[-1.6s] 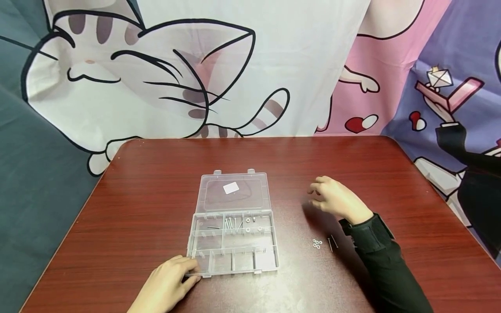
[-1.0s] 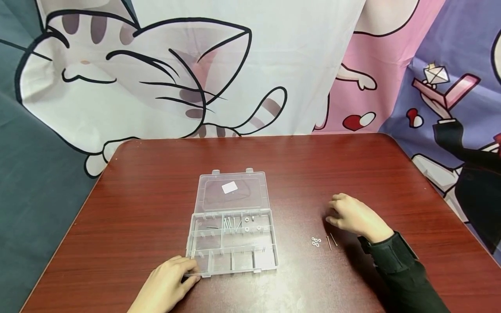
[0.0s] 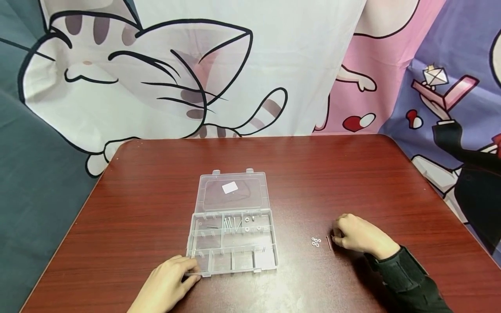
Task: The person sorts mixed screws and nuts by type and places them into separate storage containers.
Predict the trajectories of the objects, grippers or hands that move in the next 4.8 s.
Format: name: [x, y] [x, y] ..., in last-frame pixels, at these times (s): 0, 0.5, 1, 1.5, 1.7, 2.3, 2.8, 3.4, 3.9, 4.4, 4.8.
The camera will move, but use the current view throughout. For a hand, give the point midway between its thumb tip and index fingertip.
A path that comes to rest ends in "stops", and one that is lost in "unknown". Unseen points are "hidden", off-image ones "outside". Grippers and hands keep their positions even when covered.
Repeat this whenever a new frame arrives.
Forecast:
right hand: [334, 239] [333, 241] [335, 236] [329, 218] [323, 216] [299, 203] [274, 200] [250, 199] [228, 204] [212, 208] [207, 208]

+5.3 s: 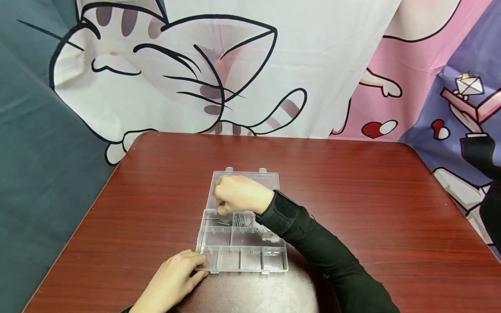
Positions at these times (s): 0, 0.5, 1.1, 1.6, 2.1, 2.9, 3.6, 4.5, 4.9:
right hand: [221, 206] [227, 202] [257, 190] [291, 189] [312, 196] [340, 223] [337, 246] stops

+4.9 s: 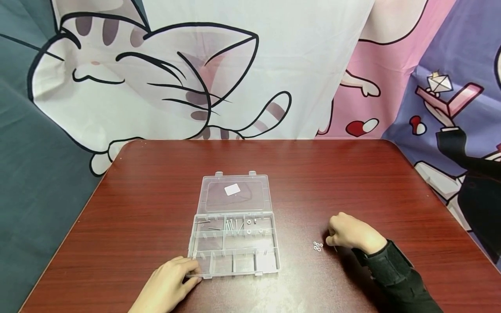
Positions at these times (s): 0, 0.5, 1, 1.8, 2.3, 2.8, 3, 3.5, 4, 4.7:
long thin screw: [334, 247] [334, 238] [328, 227] [308, 213] hidden hidden hidden hidden hidden [204, 226]
right hand: [329, 241] [328, 230] [322, 221] [300, 210] [280, 203] [258, 200] [247, 202] [227, 205] [213, 212] [211, 211]

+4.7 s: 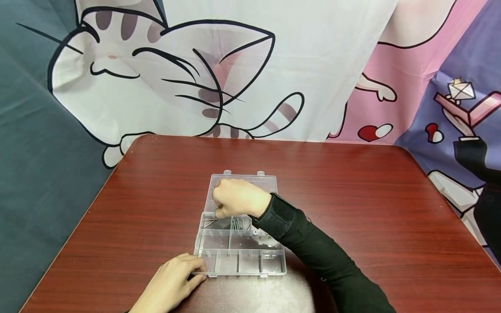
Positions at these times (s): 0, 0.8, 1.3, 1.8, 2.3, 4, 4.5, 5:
right hand: [219, 209] [245, 197] [273, 194] [292, 197] [308, 206] [325, 255] stops

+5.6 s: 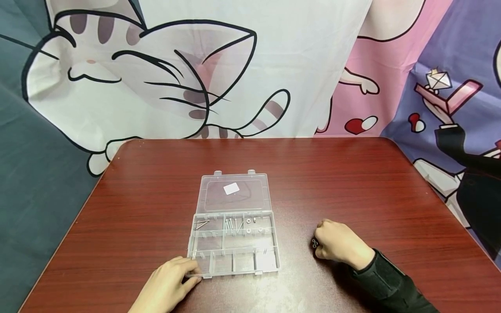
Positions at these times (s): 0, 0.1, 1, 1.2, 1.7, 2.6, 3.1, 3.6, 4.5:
right hand: [319, 248] [320, 247] [319, 234] [316, 228] [302, 216] [272, 199] [255, 197] [232, 203] [206, 233]

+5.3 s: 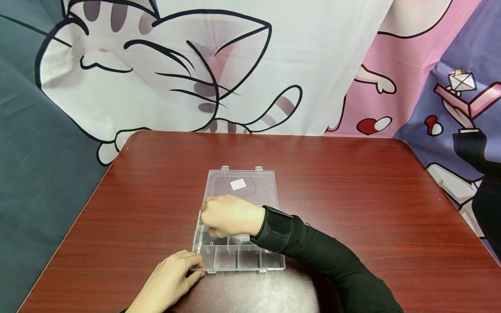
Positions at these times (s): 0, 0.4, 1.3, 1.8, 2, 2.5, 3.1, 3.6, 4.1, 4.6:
right hand: [210, 229] [212, 227] [256, 215] [280, 211] [291, 213] [310, 220] [326, 236] [328, 244] stops

